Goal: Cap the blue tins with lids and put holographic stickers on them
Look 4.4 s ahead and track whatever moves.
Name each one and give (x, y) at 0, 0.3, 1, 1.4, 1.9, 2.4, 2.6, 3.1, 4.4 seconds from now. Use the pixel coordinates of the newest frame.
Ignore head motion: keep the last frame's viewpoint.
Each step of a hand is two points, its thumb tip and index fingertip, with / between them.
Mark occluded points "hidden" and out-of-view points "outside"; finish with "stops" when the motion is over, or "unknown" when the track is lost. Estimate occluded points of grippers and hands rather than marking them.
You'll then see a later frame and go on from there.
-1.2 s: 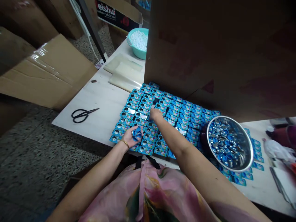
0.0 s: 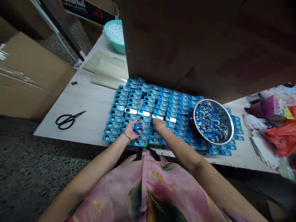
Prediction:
handful of small blue lids: (137, 128) (140, 130) (139, 132) (136, 131) (136, 132) (143, 137) (140, 138) (136, 139) (118, 155)
left hand: (138, 120)/(141, 122) (142, 121)/(143, 124) (142, 124)/(143, 127) (138, 123)/(140, 126) (139, 124)/(140, 127) (145, 128)/(147, 131) (143, 130)/(146, 131) (139, 131)/(140, 132) (120, 145)/(118, 147)
right hand: (153, 128)/(154, 122) (138, 128)/(138, 125) (153, 125)/(152, 125) (154, 127)/(155, 123) (153, 133)/(153, 128) (145, 130)/(144, 129) (153, 134)/(152, 133) (153, 139)/(154, 133) (139, 143)/(136, 138)

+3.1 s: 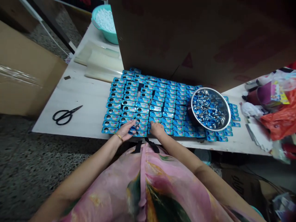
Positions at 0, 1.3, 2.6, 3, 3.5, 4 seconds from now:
handful of small blue lids: (134, 129) (117, 145) (116, 136) (123, 133) (118, 133) (124, 132)
left hand: (136, 121)/(137, 122) (118, 136)/(117, 137) (120, 131)/(122, 127) (126, 127)/(127, 129) (122, 128)/(125, 124) (128, 125)/(128, 125)
right hand: (151, 129)/(151, 124) (137, 133)/(135, 129) unknown

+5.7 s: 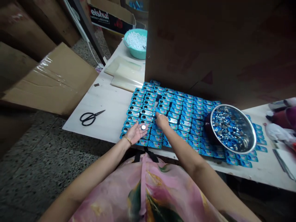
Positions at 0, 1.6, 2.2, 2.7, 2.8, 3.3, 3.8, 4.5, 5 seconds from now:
handful of small blue lids: hidden hidden (238, 126) (167, 121) (161, 121) (158, 118) (154, 119) (153, 117) (150, 117)
left hand: (139, 121)/(145, 123) (150, 122)/(151, 121) (170, 125)/(171, 124) (169, 112)/(175, 112) (163, 112)/(168, 112) (157, 111)/(159, 111) (153, 112)/(154, 113) (153, 111)/(153, 113) (151, 110)/(152, 111)
right hand: (154, 120)/(155, 116) (209, 125)/(218, 124) (236, 121)/(237, 121) (167, 124)/(165, 119) (163, 124)/(159, 119) (161, 114)/(156, 112) (157, 115)/(151, 113) (155, 111)/(152, 112) (160, 104)/(161, 100)

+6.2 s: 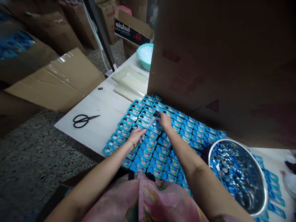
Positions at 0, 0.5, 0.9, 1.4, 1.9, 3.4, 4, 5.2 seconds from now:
handful of small blue lids: (140, 138) (141, 135) (141, 133) (144, 139) (142, 133) (141, 127) (137, 130) (133, 119)
small round blue lid: (157, 118) (164, 112) hidden hidden hidden hidden hidden hidden
left hand: (146, 129)/(145, 132) (144, 128)/(147, 128) (145, 127)/(147, 125) (150, 136)/(152, 131) (144, 130)/(147, 126) (144, 122)/(145, 121) (141, 124)/(141, 125) (135, 114)/(137, 115)
right hand: (155, 118)/(157, 115) (163, 114)/(164, 112) (161, 115)/(163, 111) (147, 132)/(146, 131) (165, 110)/(166, 108) (166, 106)/(169, 104) (144, 128)/(137, 125) unknown

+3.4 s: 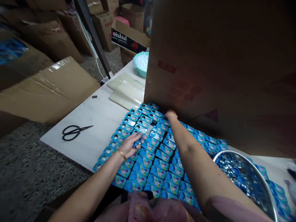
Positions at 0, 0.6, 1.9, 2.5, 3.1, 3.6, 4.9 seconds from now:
handful of small blue lids: (138, 142) (134, 145) (129, 133) (130, 136) (121, 137) (123, 136) (126, 134)
left hand: (141, 136)/(142, 135) (138, 139)/(137, 140) (131, 127)/(134, 128) (134, 129)/(135, 128) (124, 129)/(127, 129) (124, 132)/(127, 129) (131, 131)/(132, 128)
right hand: (164, 117)/(168, 114) (141, 143)/(133, 140) unknown

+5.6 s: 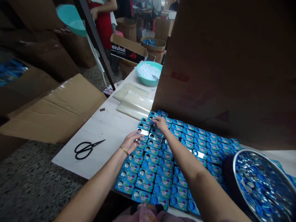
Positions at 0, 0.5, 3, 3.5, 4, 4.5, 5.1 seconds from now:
handful of small blue lids: hidden hidden (283, 203) (162, 188) (130, 169) (128, 161) (129, 151)
small round blue lid: hidden hidden hidden hidden hidden (157, 145) (154, 126)
left hand: (142, 136)/(141, 132) (133, 134)/(134, 131) (188, 186)/(191, 184) (163, 173)/(168, 173) (137, 159)/(140, 159) (132, 154)/(135, 154) (132, 143)/(135, 143)
right hand: (152, 120)/(150, 120) (151, 114)/(155, 111) (272, 197)/(264, 184) (163, 198)/(160, 184) (135, 172)/(136, 161) (157, 143)/(156, 141) (155, 130)/(157, 127)

